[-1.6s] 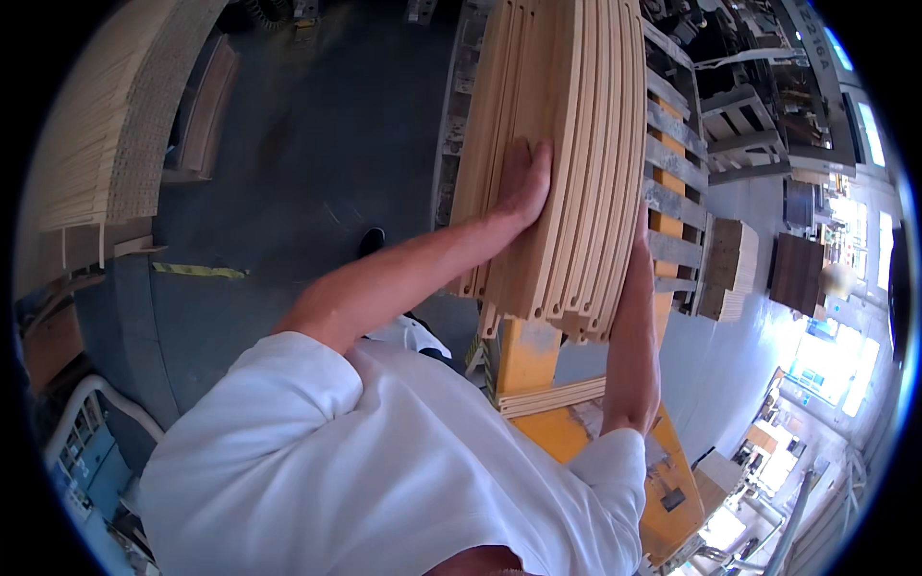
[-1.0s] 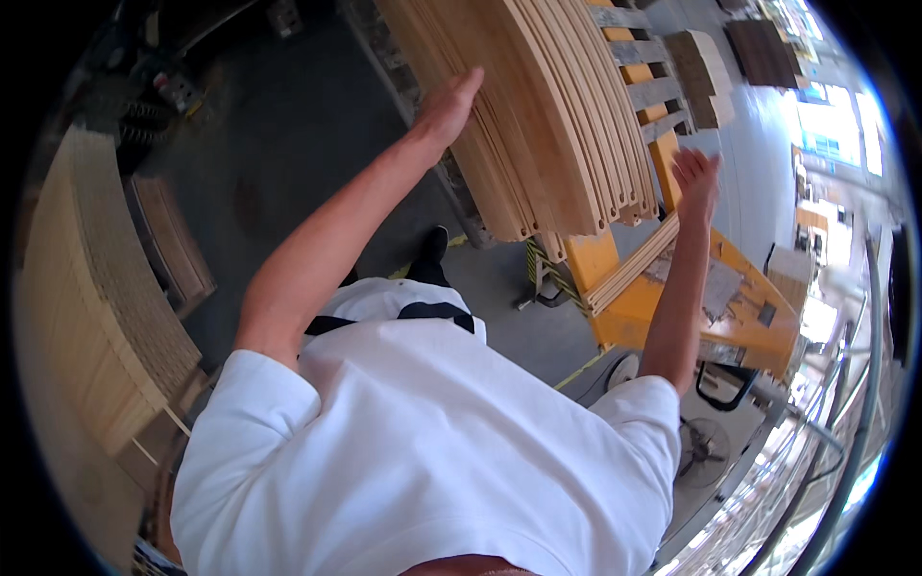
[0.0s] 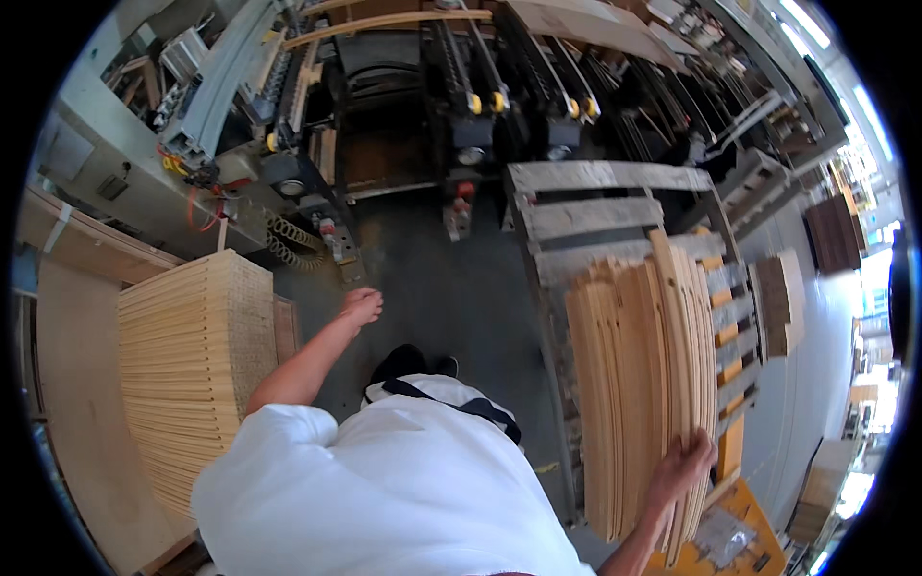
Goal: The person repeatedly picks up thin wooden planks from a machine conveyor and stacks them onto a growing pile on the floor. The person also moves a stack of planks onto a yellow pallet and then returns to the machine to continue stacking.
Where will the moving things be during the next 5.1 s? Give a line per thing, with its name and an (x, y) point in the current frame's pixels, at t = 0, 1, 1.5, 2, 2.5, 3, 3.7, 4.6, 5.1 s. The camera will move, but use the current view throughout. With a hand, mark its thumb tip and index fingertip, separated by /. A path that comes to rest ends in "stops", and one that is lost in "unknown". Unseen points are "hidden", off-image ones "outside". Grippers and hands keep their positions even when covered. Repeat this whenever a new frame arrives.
thin grooved wooden plank: (386, 19) (349, 15) (336, 79) (295, 225) (288, 262) (241, 328) (199, 480) hidden hidden
thin grooved wooden plank: (683, 396) (473, 54) (380, 32) (380, 27) (370, 28) (370, 21) stops
left hand: (377, 291)/(378, 293) (387, 49)/(386, 45) (356, 172)/(350, 163) (318, 288)/(307, 286) (333, 298)/(318, 303) (289, 367)/(286, 376) (204, 471)/(211, 479) (195, 460)/(198, 462) (164, 420)/(162, 421)
right hand: (682, 439)/(699, 428) (479, 51)/(480, 37) (375, 37)/(370, 31) (376, 29)/(374, 24) (375, 29)/(372, 24) (361, 17)/(365, 8) (316, 212)/(315, 209) (389, 260)/(390, 248) (639, 297)/(651, 287)

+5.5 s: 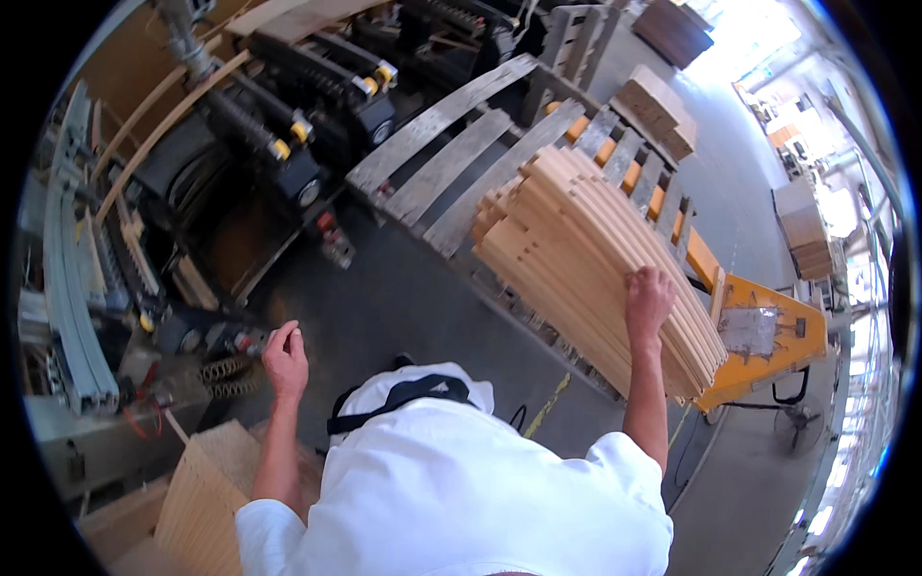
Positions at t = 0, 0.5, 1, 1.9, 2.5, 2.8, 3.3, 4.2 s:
thin grooved wooden plank: (161, 127) (161, 127) (164, 128) (203, 276) (246, 393) (262, 432) outside outside
thin grooved wooden plank: (634, 266) (650, 269) (515, 109) (179, 133) (167, 141) (165, 136) (142, 154) (165, 125)
left hand: (293, 332)/(293, 324) (213, 199)/(214, 194) (177, 139)/(163, 127) (237, 296)/(226, 283) (284, 408)/(278, 412) (288, 442)/(297, 447) outside outside
right hand: (635, 279)/(642, 272) (647, 285)/(655, 279) (479, 109)/(463, 74) (169, 146)/(163, 145) (158, 146)/(161, 144) (161, 142)/(162, 133) (125, 194)/(126, 187) (265, 335)/(257, 325)

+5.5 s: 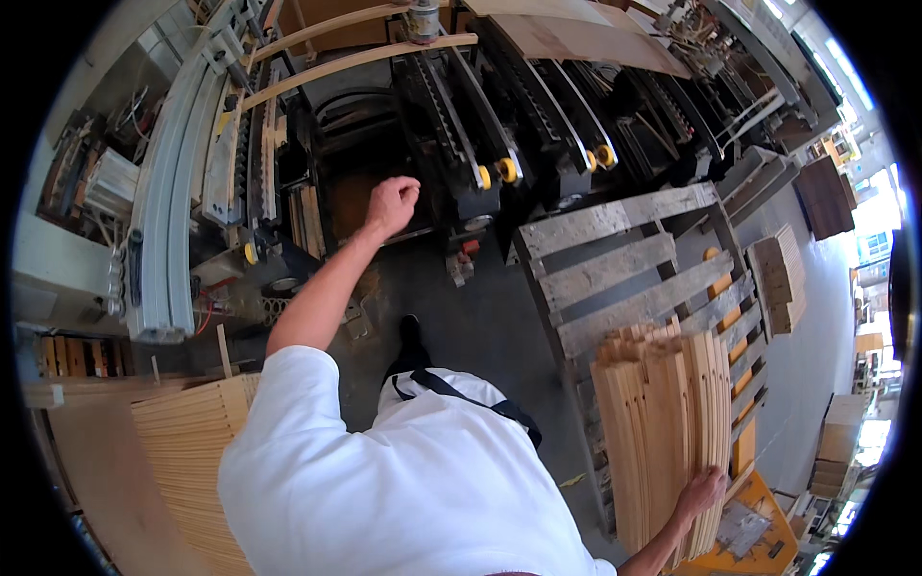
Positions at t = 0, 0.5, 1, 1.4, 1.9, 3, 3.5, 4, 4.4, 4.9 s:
thin grooved wooden plank: (356, 60) (352, 59) (369, 192) (334, 274) (316, 372) outside (255, 557) hidden hidden hidden
thin grooved wooden plank: (716, 446) (716, 302) (444, 88) (358, 73) (346, 71) (356, 61) stops
left hand: (415, 189)/(417, 185) (358, 75)/(349, 56) (416, 210)/(411, 197) (369, 300)/(363, 282) (346, 382)/(335, 379) (273, 570)/(281, 575) (248, 556)/(259, 560) (322, 524)/(327, 518) (340, 512)/(337, 517) (407, 406)/(403, 392)
right hand: (704, 476)/(716, 468) (715, 349)/(727, 311) (451, 89)/(437, 76) (357, 76)/(356, 72) (352, 69)/(354, 66) (288, 190)/(285, 183) (356, 292)/(354, 282) (386, 327)/(384, 319) (446, 359)/(439, 349) (699, 409)/(711, 398)

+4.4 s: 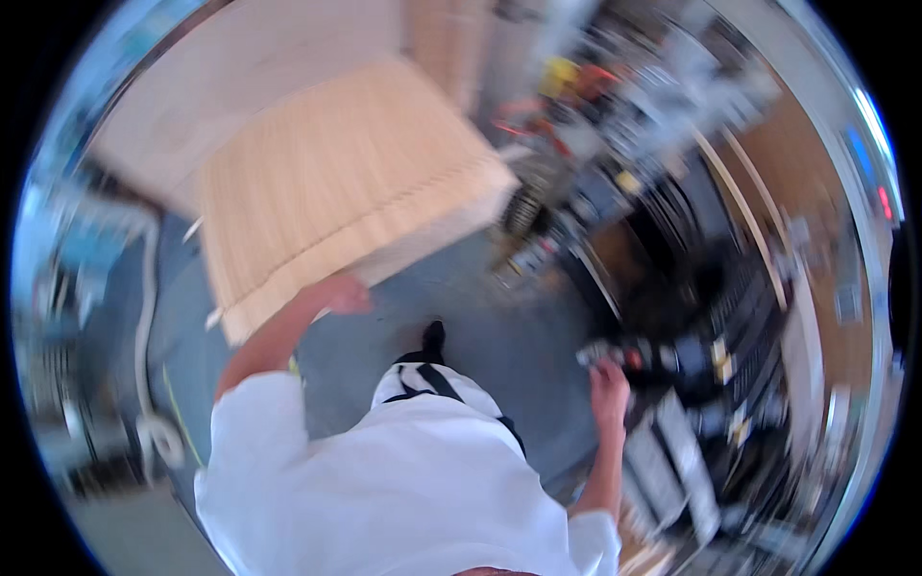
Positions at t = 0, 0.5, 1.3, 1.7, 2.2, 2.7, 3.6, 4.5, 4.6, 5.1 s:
thin grooved wooden plank: (746, 213) (746, 213) (746, 213) (735, 221) (662, 287) (615, 273) (393, 265) (246, 230) (239, 227) hidden
thin grooved wooden plank: hidden outside outside (757, 412) (741, 231) (740, 209) (738, 195) (749, 214) stops
left hand: (365, 309)/(353, 306) (514, 351)/(519, 342) (715, 230)/(722, 218) (724, 228)/(727, 220) (652, 317)/(657, 319) (593, 293)/(598, 284) (375, 304)/(367, 296) (247, 221)/(243, 223) (242, 221)/(237, 220) (495, 236)/(502, 231)
right hand: (593, 372)/(598, 363) outside outside (756, 414)/(770, 398) (735, 230)/(737, 215) (734, 207)/(737, 206) (729, 176)/(738, 175) (598, 282)/(601, 277) (592, 301)/(595, 297) (645, 440)/(662, 435)

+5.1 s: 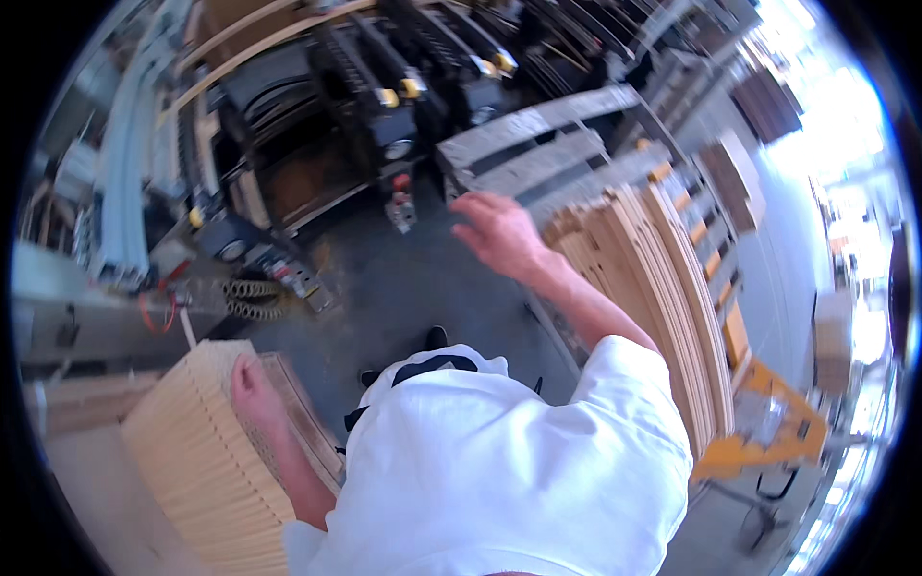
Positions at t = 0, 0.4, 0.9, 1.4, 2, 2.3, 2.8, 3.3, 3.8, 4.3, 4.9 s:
thin grooved wooden plank: (256, 50) (256, 50) (256, 50) (265, 55) (248, 154) (236, 186) (240, 321) (252, 489) outside outside hidden
thin grooved wooden plank: hidden (698, 303) (706, 265) (507, 75) (271, 58) (269, 49) (266, 51) (259, 48) stops
left hand: (249, 366)/(245, 356) (351, 227)/(354, 222) (289, 96)/(286, 87) (274, 71)/(273, 59) (305, 166)/(303, 159) (263, 242)/(250, 228) (272, 354)/(262, 360) (277, 492)/(284, 495) outside (274, 566)/(280, 566) (370, 525)/(371, 525)
right hand: (461, 229)/(458, 205) (691, 306)/(701, 300) (702, 272)/(712, 250) (487, 62)/(473, 40) (261, 67)/(249, 67) (257, 59)/(257, 54) (251, 59)/(253, 55) (226, 55)/(229, 46) (245, 231)/(242, 232) (306, 272)/(304, 270) (350, 320)/(344, 313)

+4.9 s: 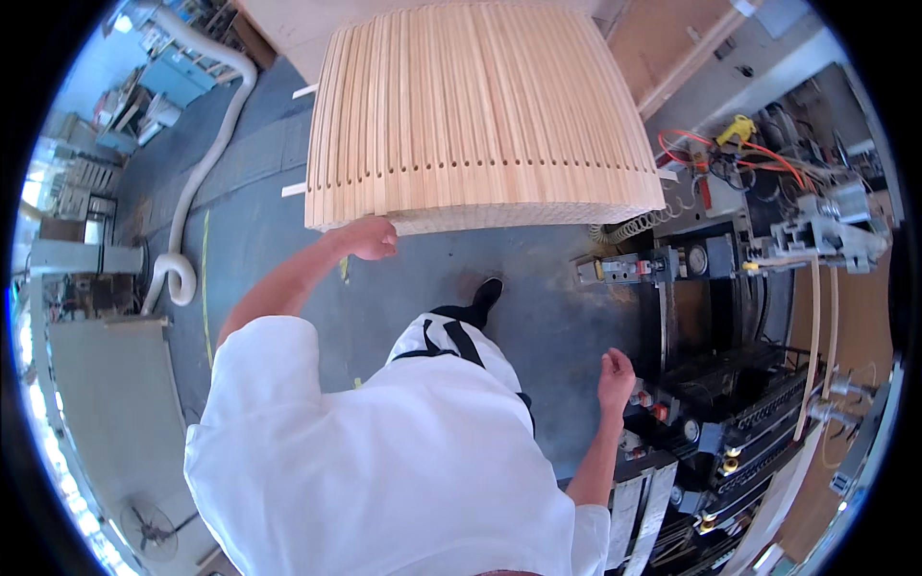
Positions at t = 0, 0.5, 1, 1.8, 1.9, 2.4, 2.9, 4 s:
thin grooved wooden plank: (814, 346) (814, 346) (814, 346) (814, 346) (814, 346) (807, 345) (747, 372) (643, 307)
thin grooved wooden plank: hidden hidden outside outside outside (753, 475) (807, 371) (810, 344)
left hand: (391, 254)/(387, 250) (409, 247)/(401, 244) (572, 365)/(579, 358) (734, 360)/(737, 351) (761, 359)/(768, 349) (795, 352)/(803, 346) (724, 408)/(728, 400) (623, 313)/(608, 303)
right hand: (606, 356)/(612, 350) (591, 427)/(598, 421) outside outside outside (741, 493)/(749, 497) (800, 362)/(805, 361) (806, 334)/(810, 338)

